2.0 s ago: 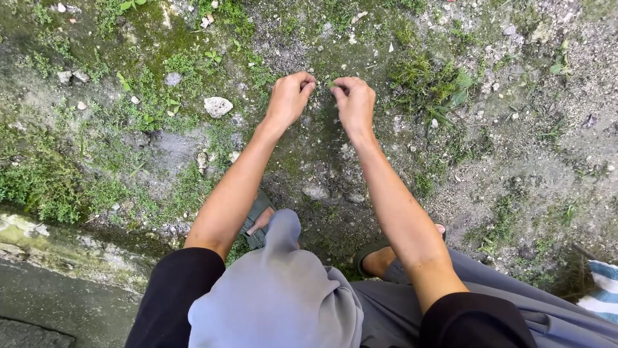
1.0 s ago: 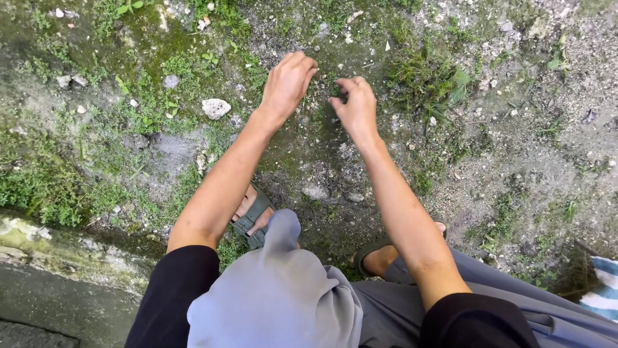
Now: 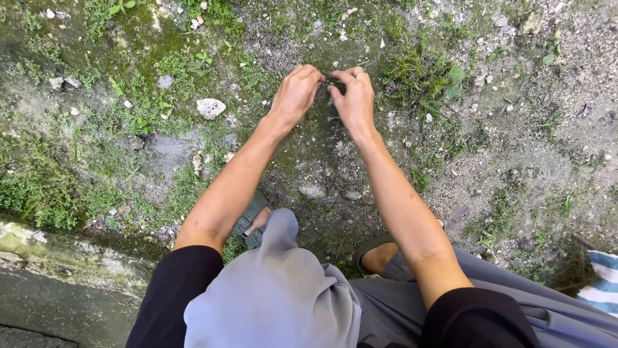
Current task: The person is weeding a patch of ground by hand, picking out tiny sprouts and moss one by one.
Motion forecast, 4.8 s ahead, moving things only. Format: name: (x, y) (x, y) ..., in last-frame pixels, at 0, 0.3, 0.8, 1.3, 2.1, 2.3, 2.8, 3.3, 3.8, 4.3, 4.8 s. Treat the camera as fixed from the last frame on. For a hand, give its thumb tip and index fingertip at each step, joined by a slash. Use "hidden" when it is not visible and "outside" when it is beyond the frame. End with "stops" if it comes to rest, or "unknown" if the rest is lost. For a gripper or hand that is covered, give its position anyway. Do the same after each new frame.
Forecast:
left hand: (317, 85)/(321, 86) (319, 89)/(323, 88) (350, 48)/(356, 40) (318, 96)/(341, 85) (335, 84)/(335, 80) (332, 85)/(334, 80) (333, 94)/(341, 91) (326, 93)/(341, 84) (330, 86)/(335, 86) (332, 86)/(329, 84) (326, 88)/(333, 84)
right hand: (331, 90)/(332, 78) (324, 88)/(321, 84) (391, 69)/(391, 61) (373, 81)/(368, 69) (347, 99)/(343, 95) (355, 96)/(349, 96) (356, 108)/(356, 93) (358, 108)/(357, 94) (345, 106)/(343, 94) (352, 101)/(352, 99) (376, 91)/(372, 78)

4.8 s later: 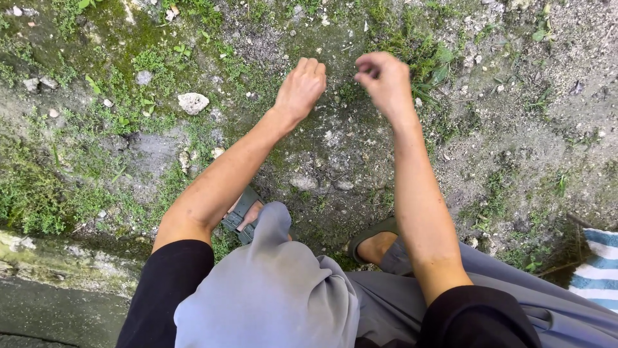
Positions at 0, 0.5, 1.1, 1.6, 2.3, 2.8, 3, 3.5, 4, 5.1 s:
left hand: (310, 78)/(317, 73) (314, 89)/(320, 80) (314, 53)/(311, 51) (362, 36)/(358, 36) (337, 17)/outside (299, 12)/outside outside outside (308, 3)/outside (319, 27)/(321, 10)
right hand: (360, 78)/(355, 64) (344, 92)/(341, 90) (342, 103)/(343, 88) (353, 99)/(349, 93) (393, 51)/(395, 49) (340, 31)/(339, 22) (319, 13)/outside outside (390, 50)/(388, 47) (356, 16)/(352, 17)

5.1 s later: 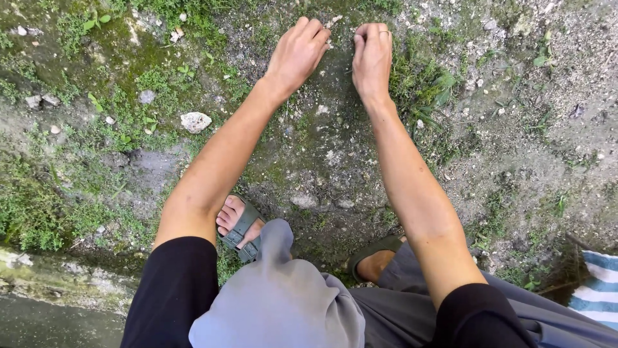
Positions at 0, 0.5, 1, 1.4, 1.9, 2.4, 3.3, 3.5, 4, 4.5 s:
left hand: (324, 47)/(326, 31) (335, 45)/(336, 36) (328, 46)/(335, 42) (355, 71)/(375, 55) (288, 30)/(301, 15) (290, 27)/(305, 10) (293, 25)/(302, 7) (292, 24)/(301, 19) (266, 37)/(266, 33) (284, 102)/(284, 91)
right hand: (361, 38)/(357, 39) (362, 34)/(367, 16) (383, 27)/(378, 25) (397, 60)/(399, 56) (382, 59)/(380, 53) (369, 62)/(366, 58) (320, 24)/(319, 24) (329, 28)/(328, 27) (318, 35)/(322, 23) (385, 35)/(386, 33)

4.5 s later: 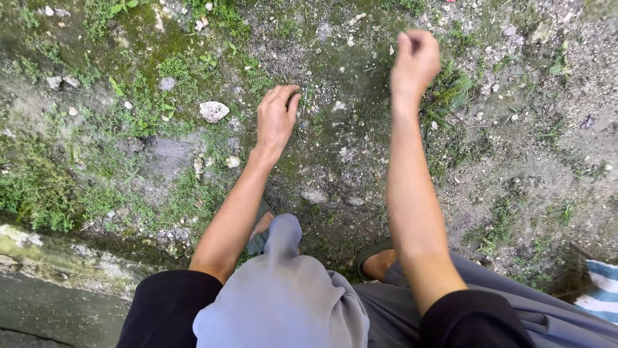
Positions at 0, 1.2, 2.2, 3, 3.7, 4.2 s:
left hand: (299, 98)/(299, 87) (251, 73)/(251, 56) (254, 86)/(258, 77) (254, 82)/(252, 78) (257, 77)/(256, 73) (259, 83)/(257, 75)
right hand: (405, 36)/(405, 34) (317, 75)/(318, 70) (402, 66)/(403, 66) (334, 85)/(333, 82) (262, 89)/(261, 70) (269, 76)/(263, 80)

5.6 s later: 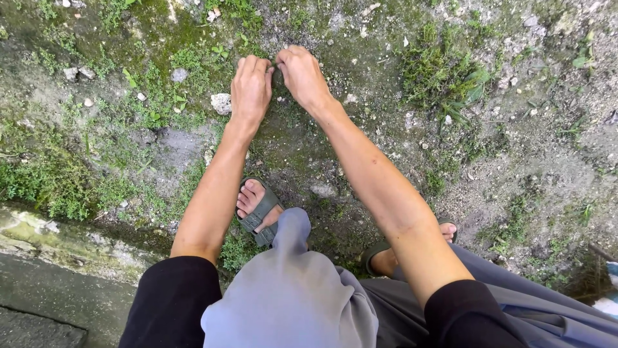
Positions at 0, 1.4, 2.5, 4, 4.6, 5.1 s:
small tuft of green weeds: (256, 51) (256, 51) (252, 56) hidden (310, 77) (371, 48)
left hand: (270, 69)/(267, 67) (265, 71)/(264, 67) (255, 60)/(251, 53) (299, 86)/(298, 57) (307, 74)/(309, 65) (293, 79)/(297, 61)
right hand: (283, 68)/(277, 68) (298, 76)/(292, 66) (290, 82)/(290, 78) (346, 57)/(343, 50) (317, 85)/(310, 78) (380, 46)/(376, 37)

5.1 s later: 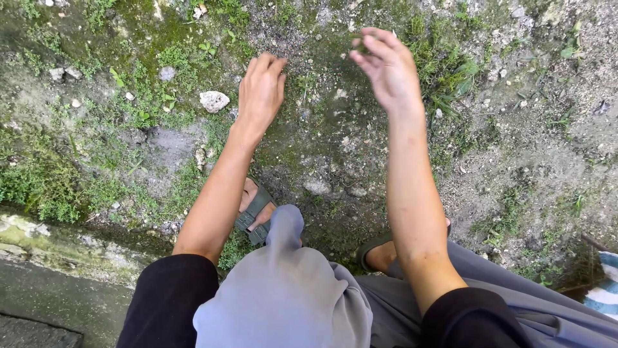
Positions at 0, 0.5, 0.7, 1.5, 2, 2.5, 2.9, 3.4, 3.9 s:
left hand: (281, 76)/(284, 59) (291, 76)/(289, 71) (295, 80)/(295, 72) (293, 89)/(294, 79) (298, 88)/(298, 85) (303, 76)/(300, 73) (293, 70)/(289, 65) (286, 80)/(283, 73) (324, 77)/(332, 58)
right hand: (365, 41)/(362, 32) (378, 56)/(386, 38) (308, 93)/(311, 70) (311, 85)/(306, 83) (310, 80)/(308, 73) (311, 73)/(309, 67) (350, 48)/(352, 30) (387, 45)/(384, 40) (370, 61)/(369, 54)

